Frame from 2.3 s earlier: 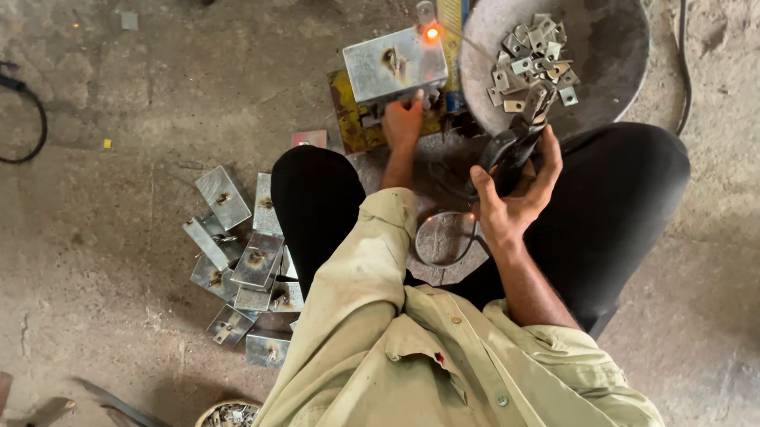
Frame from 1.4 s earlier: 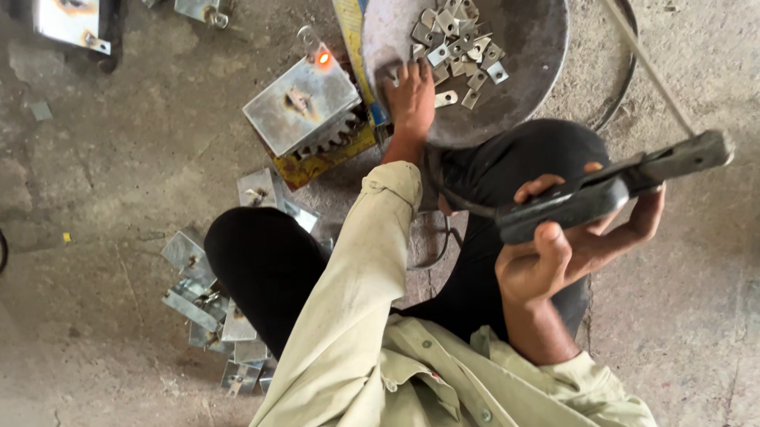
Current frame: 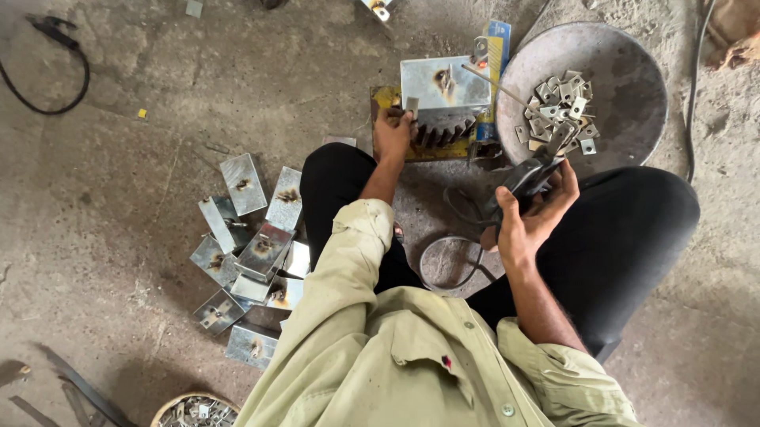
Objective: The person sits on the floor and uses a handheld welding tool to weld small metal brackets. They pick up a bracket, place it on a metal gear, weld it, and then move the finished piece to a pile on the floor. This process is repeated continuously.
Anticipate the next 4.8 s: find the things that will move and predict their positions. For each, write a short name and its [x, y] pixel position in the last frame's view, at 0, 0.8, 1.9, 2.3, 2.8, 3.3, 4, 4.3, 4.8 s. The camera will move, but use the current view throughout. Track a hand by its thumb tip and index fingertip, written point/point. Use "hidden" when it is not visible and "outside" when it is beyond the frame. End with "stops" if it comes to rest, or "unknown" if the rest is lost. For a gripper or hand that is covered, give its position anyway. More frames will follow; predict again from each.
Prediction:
black welding electrode holder: [531, 174] [485, 181] [485, 178] [491, 175] [474, 175] [496, 177] [542, 195] [548, 185] [549, 193]
galvanized metal box bracket: [444, 85] [444, 85] [444, 85] [444, 85] [444, 85] [444, 85] [447, 89] [433, 115] [457, 104]
small metal tab with hole: [412, 107] [412, 107] [412, 114] [411, 113] [410, 111] [408, 110] [412, 114] [442, 158] [477, 151]
left hand: [410, 114]/[404, 114] [406, 113]/[404, 116] [407, 117]/[405, 119] [408, 119]/[406, 122] [408, 120]/[406, 123] [405, 120]/[401, 123] [411, 54]/[393, 50] [394, 106]/[393, 112] [429, 119]/[437, 120]
right hand: [501, 190]/[566, 162] [455, 198]/[507, 163] [457, 194]/[507, 162] [474, 188]/[516, 160] [446, 198]/[490, 159] [468, 187]/[520, 157] [535, 183]/[552, 171] [525, 183]/[547, 170] [536, 185]/[559, 175]

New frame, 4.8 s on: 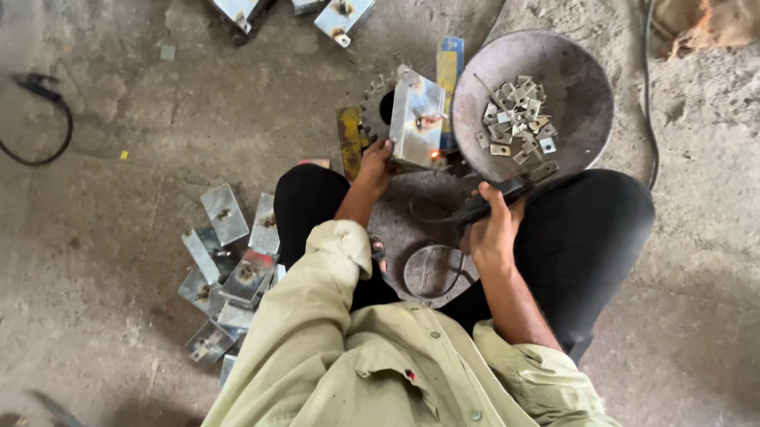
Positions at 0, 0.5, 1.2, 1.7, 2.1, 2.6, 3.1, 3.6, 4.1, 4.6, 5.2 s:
black welding electrode holder: [501, 196] [476, 193] [454, 191] [447, 191] [450, 190] [452, 186] [451, 187] [494, 194] [498, 191] [481, 214] [480, 201]
galvanized metal box bracket: [417, 122] [389, 119] [380, 106] [379, 98] [379, 97] [378, 94] [380, 100] [375, 109] outside hidden hidden
small metal tab with hole: [441, 164] [423, 140] [420, 122] hidden hidden hidden hidden hidden hidden hidden hidden
left hand: [389, 141]/[397, 141] [374, 151]/[373, 141] [378, 140]/[376, 136] [381, 139]/[376, 134] [382, 137]/[380, 133] [384, 138]/[380, 137] [384, 136]/[385, 134] [383, 138]/[381, 131] outside [273, 251]/[270, 246] [301, 284]/[284, 275]
right hand: [485, 190]/[509, 177] [445, 203]/[479, 181] [426, 208]/[473, 159] [426, 210]/[466, 161] [428, 209]/[467, 161] [432, 207]/[474, 158] [430, 207]/[470, 161] [459, 196]/[510, 167] [462, 200]/[512, 171] [459, 210]/[487, 180] [464, 203]/[497, 169]

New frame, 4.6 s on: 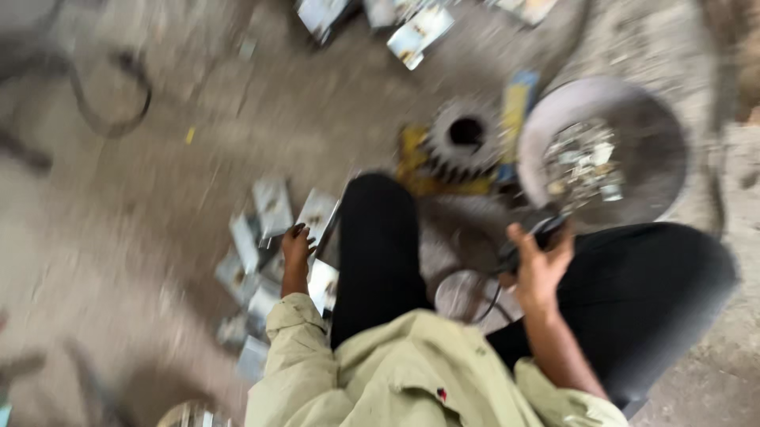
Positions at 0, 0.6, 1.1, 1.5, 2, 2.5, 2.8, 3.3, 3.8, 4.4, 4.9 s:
black welding electrode holder: [537, 237] [536, 224] [537, 225] [549, 227] [659, 181] [711, 203] [732, 211] outside outside [709, 179] [600, 189]
galvanized metal box bracket: hidden [344, 252] [352, 246] [363, 250] [324, 167] [472, 119] [472, 116] [495, 108] stops
small metal tab with hole: [560, 187] [560, 187] [560, 187] [560, 187] [560, 187] [560, 187] [560, 187] [560, 187] [519, 168] [458, 140] [449, 132]
left hand: [309, 225]/[305, 220] [327, 263]/[312, 251] [350, 265]/[344, 242] [348, 256]/[351, 256] [330, 170]/[328, 165] [435, 92]/[438, 103] [432, 102]/[429, 117] [562, 173]/[575, 162] [568, 186]/[572, 181] [461, 144]/[459, 140] [450, 135]/[445, 141]
right hand: [517, 228]/[551, 206] [521, 222]/[561, 197] [523, 217]/[568, 192] [542, 212]/[578, 195] [621, 197]/[673, 159] [698, 209]/[743, 172] [729, 214]/[758, 183] outside outside [699, 179]/[724, 148] [582, 191]/[617, 165]

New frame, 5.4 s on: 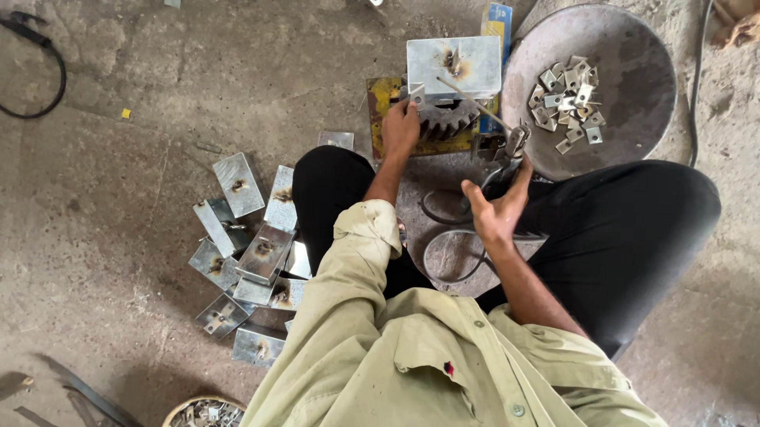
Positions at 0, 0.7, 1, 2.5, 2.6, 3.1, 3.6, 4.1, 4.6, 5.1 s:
black welding electrode holder: [505, 168] [494, 163] [494, 163] [501, 168] [501, 170] [503, 165] [497, 153] [514, 153] [538, 171] [551, 166]
galvanized metal box bracket: [454, 68] [454, 68] [454, 68] [454, 68] [454, 68] [454, 68] [454, 68] [454, 68] [454, 68] [444, 100]
small metal tab with hole: [417, 93] [418, 92] [418, 94] hidden hidden hidden hidden hidden [424, 101] [447, 149]
left hand: [412, 102]/[411, 101] [413, 101]/[412, 101] [413, 101]/[412, 103] [413, 110]/[412, 108] [415, 113]/[414, 110] [417, 110]/[416, 111] [415, 107]/[415, 112] [414, 101]/[414, 110] [409, 69]/[387, 58] [401, 102]/[405, 107]
right hand: [469, 183]/[518, 147] [461, 177]/[513, 142] [460, 177]/[507, 142] [484, 169]/[506, 144] [488, 169]/[507, 145] [488, 169]/[507, 145] [465, 173]/[502, 136] [482, 165]/[532, 140] [532, 164]/[570, 148] [543, 158]/[573, 144]

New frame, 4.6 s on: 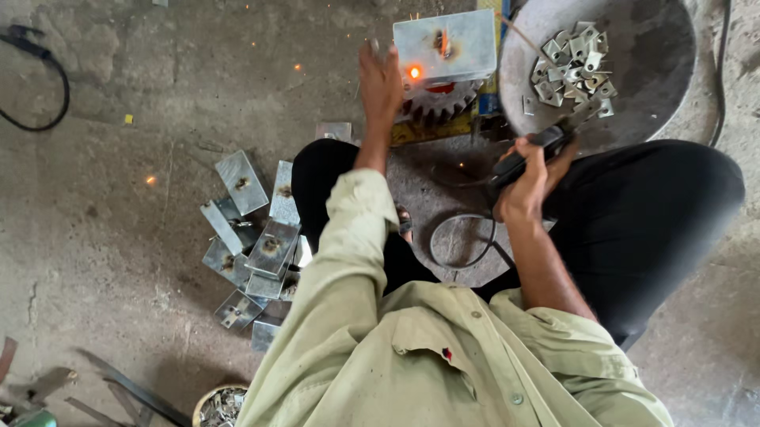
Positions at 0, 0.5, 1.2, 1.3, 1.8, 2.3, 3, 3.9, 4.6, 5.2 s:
black welding electrode holder: [532, 152] [544, 147] [502, 136] [488, 142] [478, 143] [487, 136] [489, 133] [589, 127] outside [755, 128]
galvanized metal box bracket: [444, 49] [436, 81] [392, 55] [396, 52] [396, 46] [392, 47] [393, 44] [416, 45] [439, 48] [439, 48]
small metal tab with hole: [412, 85] [444, 132] [445, 69] [447, 67] hidden hidden hidden hidden hidden hidden
small metal tab with hole: [528, 106] [528, 106] [528, 106] [528, 106] [528, 106] [528, 106] [528, 106] [528, 106] [528, 106] [480, 100]
left hand: [392, 53]/[369, 43] [391, 87]/[396, 92] [384, 81]/[383, 74] [388, 81]/[388, 79] [393, 82]/[395, 81] [392, 82]/[398, 85] [394, 77]/[399, 84] [441, 74]/[449, 82] [518, 67]/[506, 78] [540, 87]/[544, 68]
right hand: [524, 146]/[566, 124] [534, 139]/[567, 120] [478, 157]/[523, 112] [465, 161]/[511, 110] [458, 164]/[497, 113] [463, 160]/[505, 109] [463, 157]/[504, 105] [544, 145]/[611, 102] [747, 151]/outside [759, 126]/outside

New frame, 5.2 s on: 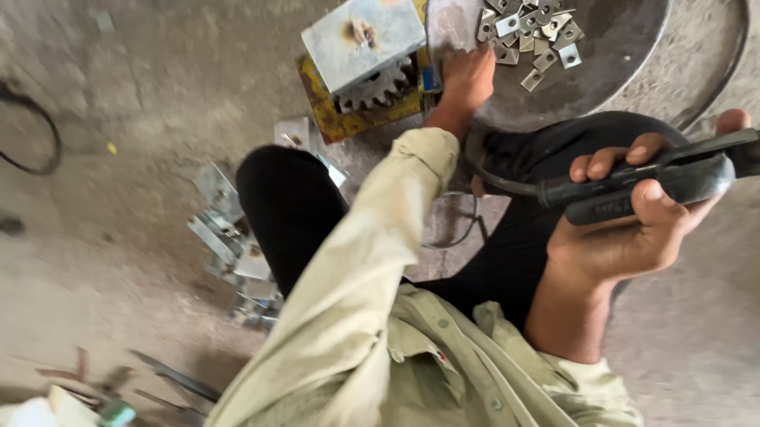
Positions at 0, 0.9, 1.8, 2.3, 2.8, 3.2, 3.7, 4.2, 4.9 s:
black welding electrode holder: [653, 178] [489, 218] [378, 192] [381, 191] [387, 188] [375, 190] [377, 188] [442, 177] [441, 173]
galvanized metal box bracket: [362, 39] [362, 39] [362, 39] [362, 39] [362, 39] [362, 39] [362, 39] [362, 39] [360, 81]
small metal tab with hole: hidden [338, 37] [338, 37] [338, 37] [338, 37] [338, 37] [338, 37] [338, 37] [295, 74]
small metal tab with hole: [416, 97] [329, 114] [320, 118] [321, 120] hidden hidden hidden [333, 124] [408, 108]
left hand: [484, 70]/[486, 47] [324, 120]/[321, 121] [316, 127]/[323, 129] [317, 130]/[320, 127] [323, 128]/[332, 132] [325, 131]/[334, 134] [324, 125]/[333, 127] [292, 103]/[283, 104] [340, 118]/[351, 117]
right hand: [646, 188]/[729, 119] [463, 229]/[522, 173] [354, 217]/[387, 167] [355, 214]/[384, 168] [362, 206]/[383, 171] [351, 214]/[371, 169] [356, 213]/[374, 174] [416, 187]/[470, 143] [416, 181]/[464, 141]

